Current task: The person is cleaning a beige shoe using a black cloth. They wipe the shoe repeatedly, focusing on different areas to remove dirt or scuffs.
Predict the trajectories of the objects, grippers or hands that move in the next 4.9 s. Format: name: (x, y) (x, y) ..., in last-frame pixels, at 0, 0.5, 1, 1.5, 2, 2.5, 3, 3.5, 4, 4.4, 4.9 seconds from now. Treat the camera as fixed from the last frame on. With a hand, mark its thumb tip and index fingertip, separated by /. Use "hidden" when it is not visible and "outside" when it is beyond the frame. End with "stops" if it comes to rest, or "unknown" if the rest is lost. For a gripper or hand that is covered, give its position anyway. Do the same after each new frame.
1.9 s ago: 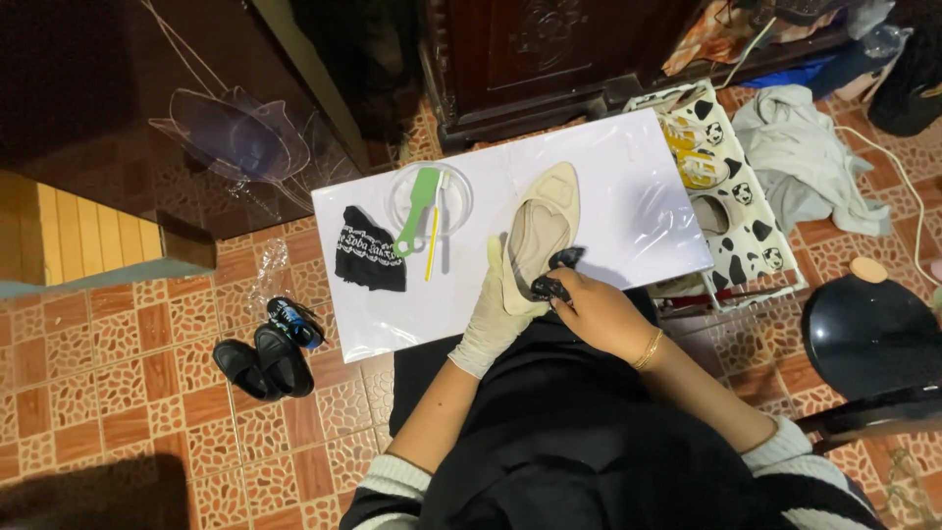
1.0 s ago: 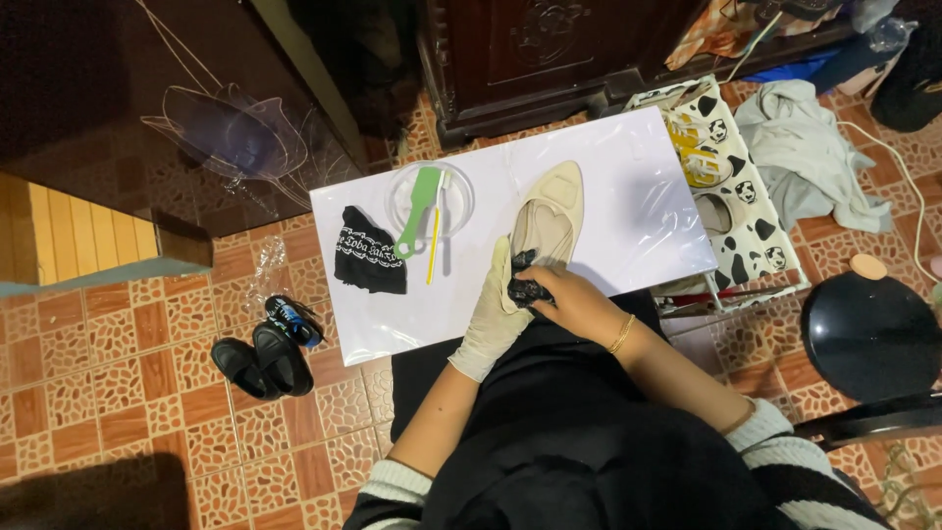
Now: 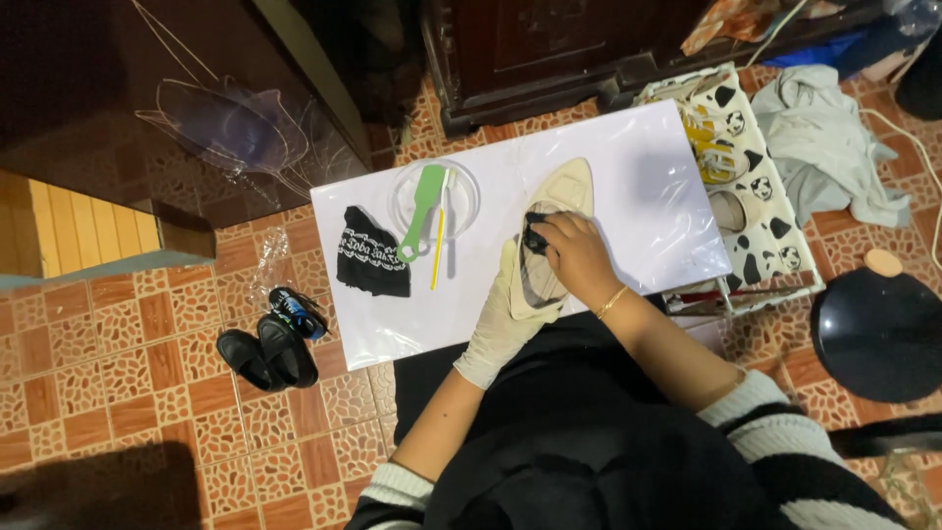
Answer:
crumpled black cloth: (536, 234) (534, 218) (545, 223) (561, 258) (560, 229) (583, 197) (561, 182) (568, 167) (569, 169) (561, 160) (591, 204)
left hand: (563, 309)/(509, 231) (561, 310)/(507, 233) (557, 311)/(505, 235) (558, 306)/(505, 232) (565, 312)/(510, 235) (564, 313)/(510, 235) (553, 310)/(505, 238) (550, 308)/(505, 236) (549, 309)/(503, 237) (550, 307)/(505, 234) (543, 311)/(503, 241)
right hand: (550, 243)/(533, 226) (547, 226)/(541, 208) (559, 228)/(554, 213) (567, 273)/(563, 249) (572, 233)/(569, 220) (590, 187)/(596, 170) (551, 165)/(561, 164) (553, 134)/(554, 132) (549, 146)/(554, 146) (559, 150)/(562, 143) (595, 201)/(596, 172)

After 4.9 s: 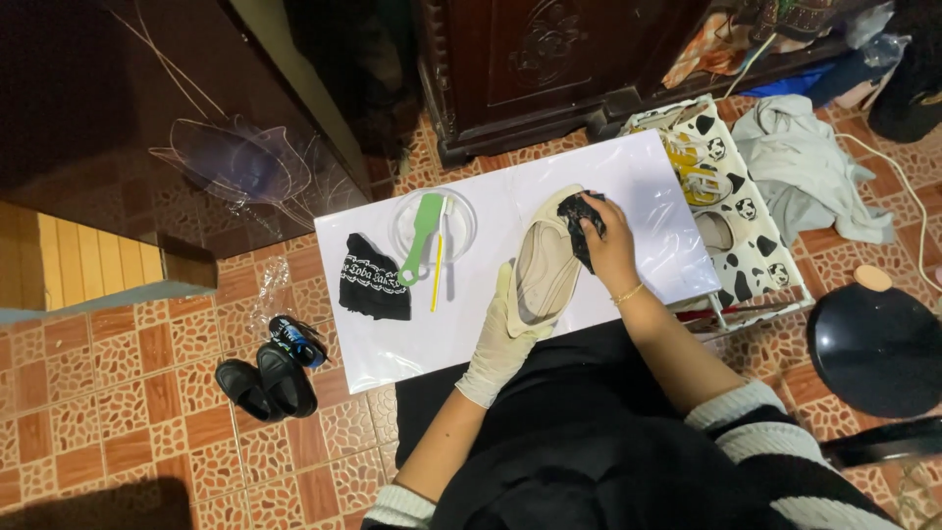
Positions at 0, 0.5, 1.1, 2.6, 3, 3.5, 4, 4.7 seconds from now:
crumpled black cloth: (581, 224) (572, 302) (541, 236) (538, 295) (545, 273) (546, 235) (543, 230) (565, 195)
left hand: (539, 327)/(499, 261) (542, 327)/(506, 255) (554, 323)/(507, 254) (557, 325)/(519, 255) (556, 325)/(509, 254) (556, 320)/(505, 251) (556, 331)/(508, 253) (538, 324)/(488, 264)
right hand: (585, 221)/(584, 194) (576, 295)/(571, 271) (544, 247)/(537, 239) (535, 318)/(538, 286) (557, 286)/(550, 266) (544, 283)/(541, 253) (490, 271)/(488, 252) (570, 192)/(577, 172)

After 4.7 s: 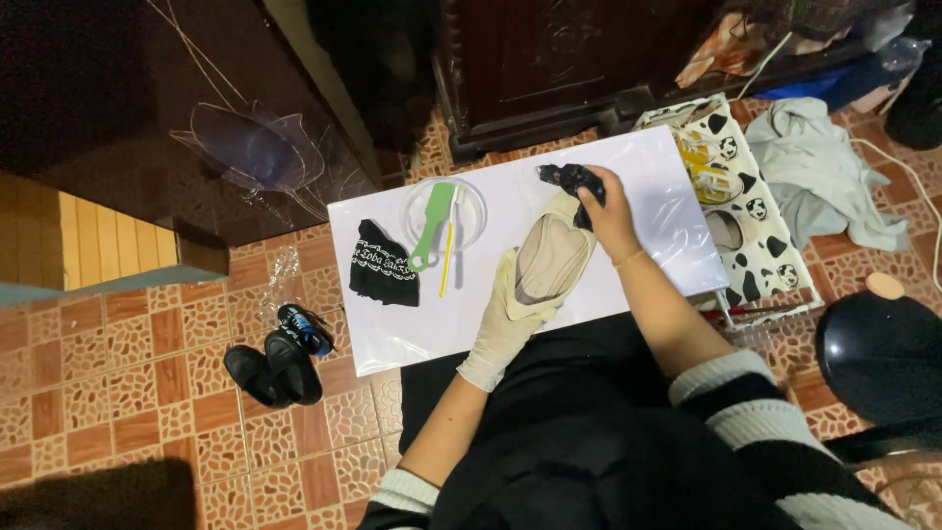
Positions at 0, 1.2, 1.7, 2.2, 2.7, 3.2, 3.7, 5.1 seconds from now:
beige flat shoe: (553, 250) (561, 243) (577, 249) (585, 264) (581, 245) (556, 251) (556, 244) (565, 250)
crumpled black cloth: (575, 187) (545, 339) (541, 253) (570, 211) (521, 281) (604, 171) (585, 165) (581, 272)
left hand: (546, 312)/(498, 252) (524, 260)/(544, 253) (537, 278)/(561, 279) (559, 285)/(544, 258) (545, 282)/(550, 262) (517, 252)/(534, 250) (520, 274)/(518, 244) (513, 270)/(521, 249)
right hand: (581, 184)/(588, 164) (585, 385)/(557, 351) (566, 271)/(557, 257) (584, 217)/(583, 212) (530, 293)/(527, 282) (615, 161)/(615, 148) (574, 172)/(571, 158) (541, 315)/(531, 318)

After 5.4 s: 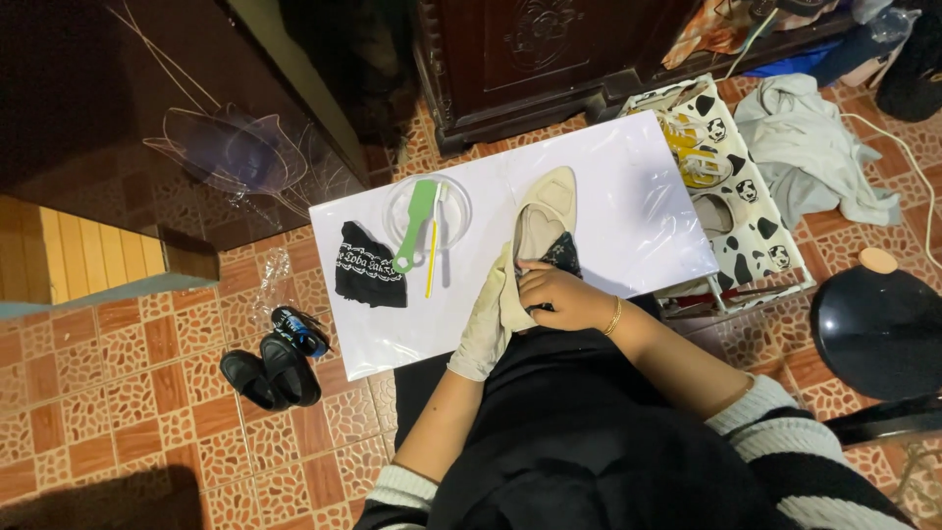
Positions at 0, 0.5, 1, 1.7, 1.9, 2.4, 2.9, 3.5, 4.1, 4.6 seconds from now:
crumpled black cloth: (558, 261) (575, 230) (525, 254) (525, 236) (520, 234) (518, 220) (527, 272) (525, 267) (536, 180) (562, 254)
left hand: (493, 266)/(506, 245) (488, 263)/(505, 241) (490, 260)/(513, 244) (490, 265)/(510, 253) (487, 262)/(508, 249) (424, 298)/(446, 281) (428, 337)/(447, 319) (482, 271)/(495, 254) stops
right hand: (525, 308)/(526, 315) (618, 195)/(586, 180) (540, 277)/(529, 266) (531, 273)/(525, 249) (525, 269)/(519, 247) (523, 235)/(531, 208) (522, 294)/(527, 269) (531, 282)/(524, 272) (536, 192)/(533, 179) (561, 258)/(567, 236)

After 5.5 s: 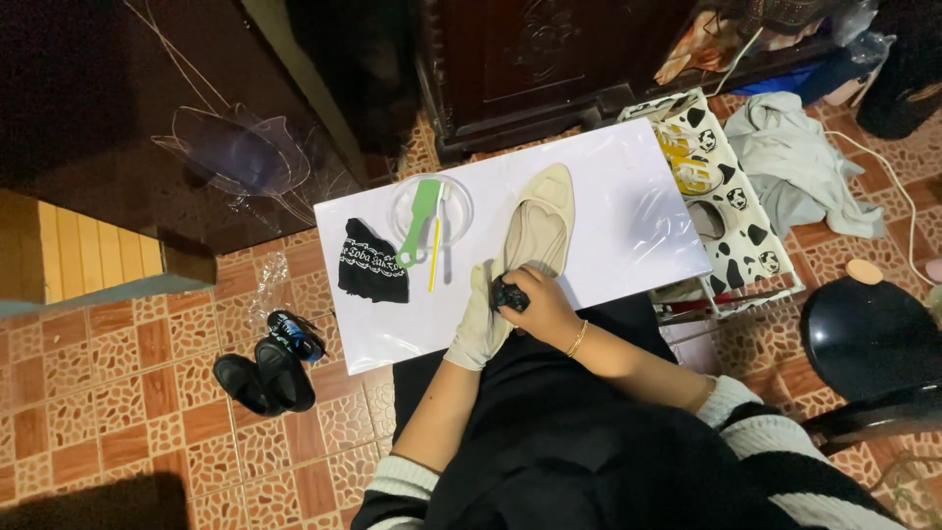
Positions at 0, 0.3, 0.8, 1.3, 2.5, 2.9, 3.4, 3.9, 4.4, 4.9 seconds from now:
beige flat shoe: (536, 236) (537, 234) (532, 236) (532, 229) (532, 243) (532, 238) (537, 237) (570, 242) (564, 241) (541, 231)
crumpled black cloth: (509, 294) (511, 290) (522, 245) (520, 261) (552, 175) (551, 157) (564, 246) (568, 265) (552, 205) (511, 264)
left hand: (489, 264)/(514, 254) (476, 265)/(508, 255) (477, 260)/(517, 246) (475, 254)/(508, 239) (492, 256)/(509, 238) (495, 258)/(508, 240) (521, 258)/(508, 234) (572, 300)/(542, 241) (559, 295)/(532, 252) (549, 290)/(529, 254)
right hand: (499, 304)/(502, 278) (503, 304)/(506, 277) (521, 260)/(519, 236) (525, 279)/(517, 269) (561, 154)/(554, 140) (555, 157)/(550, 145) (558, 263)/(562, 230) (572, 301)/(564, 275) (561, 220)/(558, 208) (519, 283)/(516, 266)

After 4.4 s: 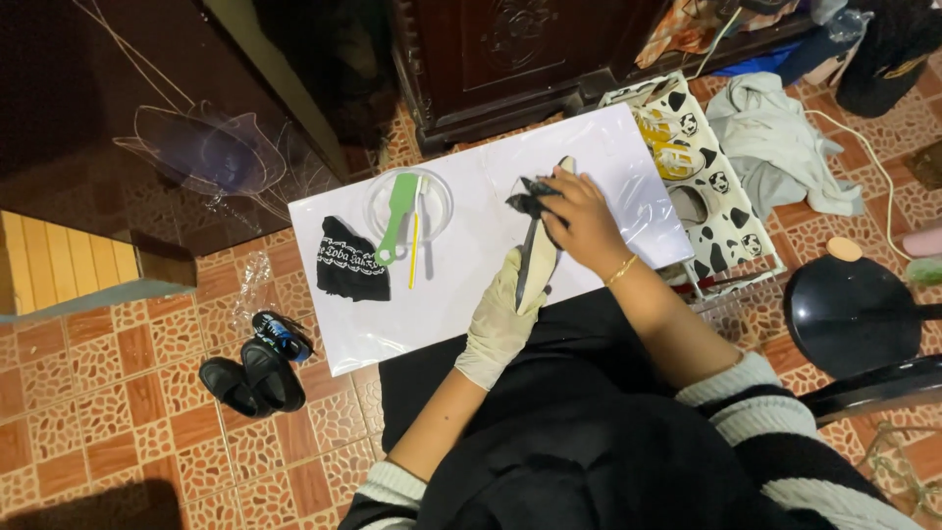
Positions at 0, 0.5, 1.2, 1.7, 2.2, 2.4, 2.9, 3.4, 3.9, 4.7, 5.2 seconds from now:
beige flat shoe: (545, 236) (522, 226) (538, 234) (526, 239) (536, 240) (538, 239) (535, 241) (536, 235) (538, 239) (542, 233) (538, 231)
crumpled black cloth: (533, 199) (493, 261) (503, 277) (534, 223) (479, 286) (477, 279) (502, 259) (523, 261) (502, 265) (487, 269) (482, 279)
left hand: (542, 291)/(514, 248) (532, 286)/(510, 250) (483, 258)/(514, 256) (477, 259)/(514, 256) (476, 265)/(516, 265) (475, 264)/(516, 261) (475, 262)/(515, 250) (477, 267)/(510, 252) (475, 270)/(511, 255) (478, 265)/(515, 254) (478, 262)/(517, 255)
right hand: (542, 213)/(538, 201) (501, 280)/(498, 263) (511, 322)/(508, 309) (548, 246)/(548, 238) (500, 322)/(496, 321) (491, 303)/(491, 306) (512, 291)/(510, 271) (527, 255)/(526, 244) (506, 291)/(509, 275) (494, 297)/(490, 288) (490, 306)/(486, 297)

